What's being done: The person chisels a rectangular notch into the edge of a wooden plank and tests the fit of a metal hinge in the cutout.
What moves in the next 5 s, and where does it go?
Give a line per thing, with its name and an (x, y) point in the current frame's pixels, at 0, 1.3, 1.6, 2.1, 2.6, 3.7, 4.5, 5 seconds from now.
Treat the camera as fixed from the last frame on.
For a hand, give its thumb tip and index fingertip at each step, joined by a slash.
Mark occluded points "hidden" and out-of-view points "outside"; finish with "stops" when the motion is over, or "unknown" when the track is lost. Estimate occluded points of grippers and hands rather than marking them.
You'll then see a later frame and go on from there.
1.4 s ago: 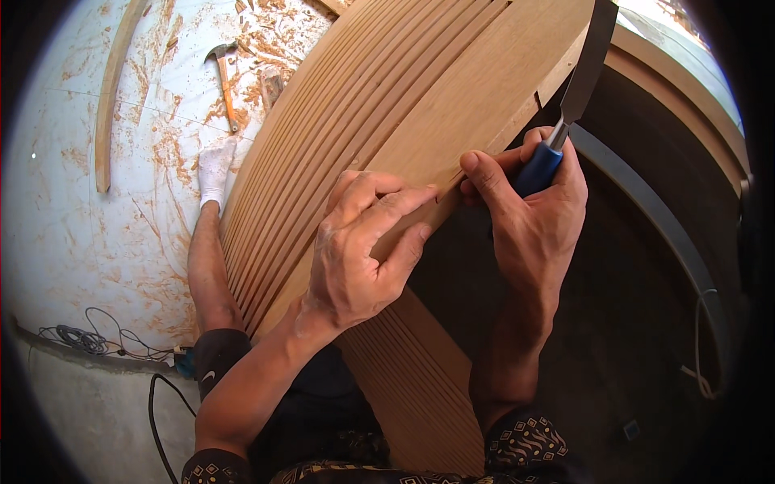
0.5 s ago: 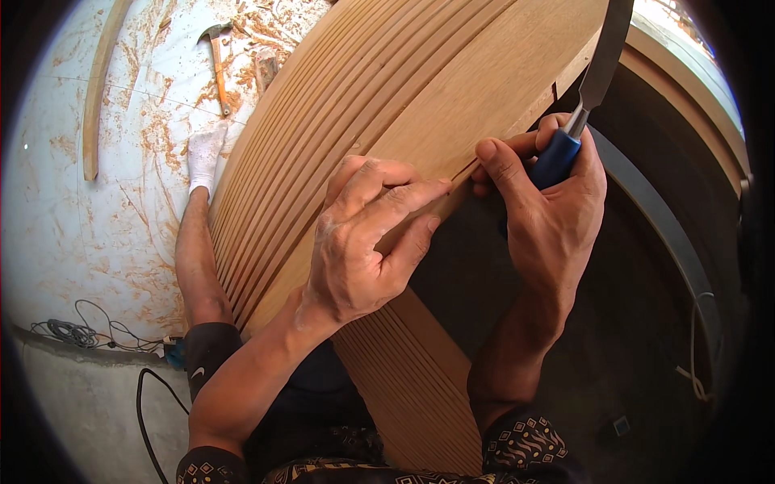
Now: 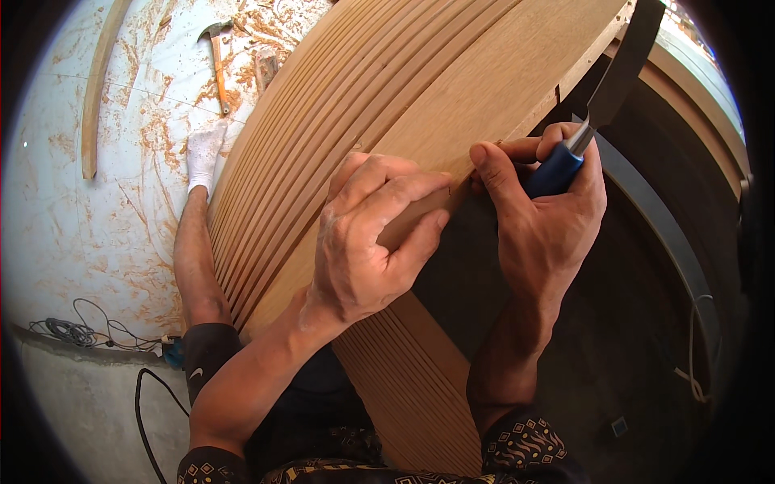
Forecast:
blue-handled chisel: (584, 134) (573, 135) (579, 151) (580, 158) (575, 156) (582, 144) (581, 148) (574, 148)
left hand: (434, 210)/(441, 180) (442, 198)/(429, 185) (447, 198)/(434, 183) (450, 199)/(444, 185) (454, 200)/(460, 171) (474, 171)/(470, 165) (478, 178)/(471, 170) (476, 175)/(464, 181)
right hand: (486, 144)/(530, 148) (495, 138)/(527, 154) (503, 139)/(530, 161) (496, 139)/(532, 163) (494, 140)/(527, 162) (512, 142)/(533, 171) (510, 142)/(527, 168) (506, 143)/(522, 168)

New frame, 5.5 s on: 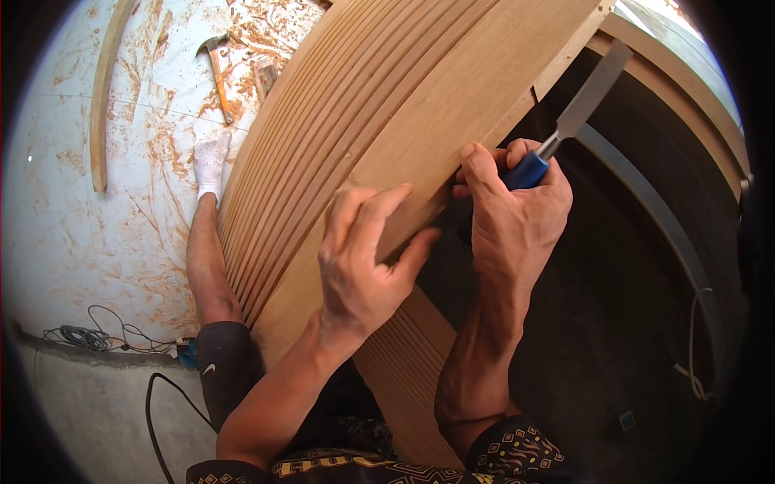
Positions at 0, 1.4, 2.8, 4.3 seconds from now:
blue-handled chisel: (550, 145) (564, 238) (530, 302) (363, 108)
left hand: (416, 225)/(407, 190) (427, 195)/(428, 184) (461, 165)/(438, 159) (426, 214)/(385, 235)
right hand: (477, 142)/(499, 165) (524, 251)/(537, 222) (498, 305)/(534, 261) (368, 152)/(377, 122)

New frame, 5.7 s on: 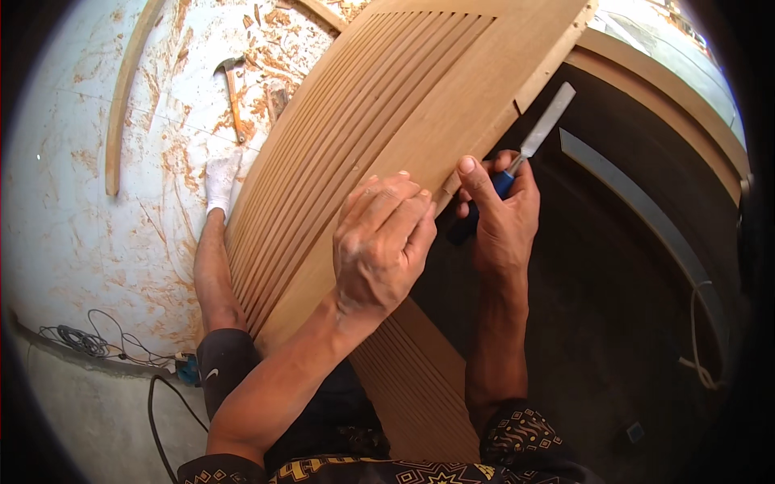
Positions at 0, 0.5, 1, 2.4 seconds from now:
blue-handled chisel: (517, 163) (520, 165) (516, 172) (507, 185)
left hand: (422, 207)/(423, 201) (423, 239)/(428, 211) (422, 244)/(431, 217) (431, 193)/(463, 165)
right hand: (457, 161)/(490, 167) (468, 172)/(506, 172) (449, 197)/(509, 183) (441, 205)/(492, 193)

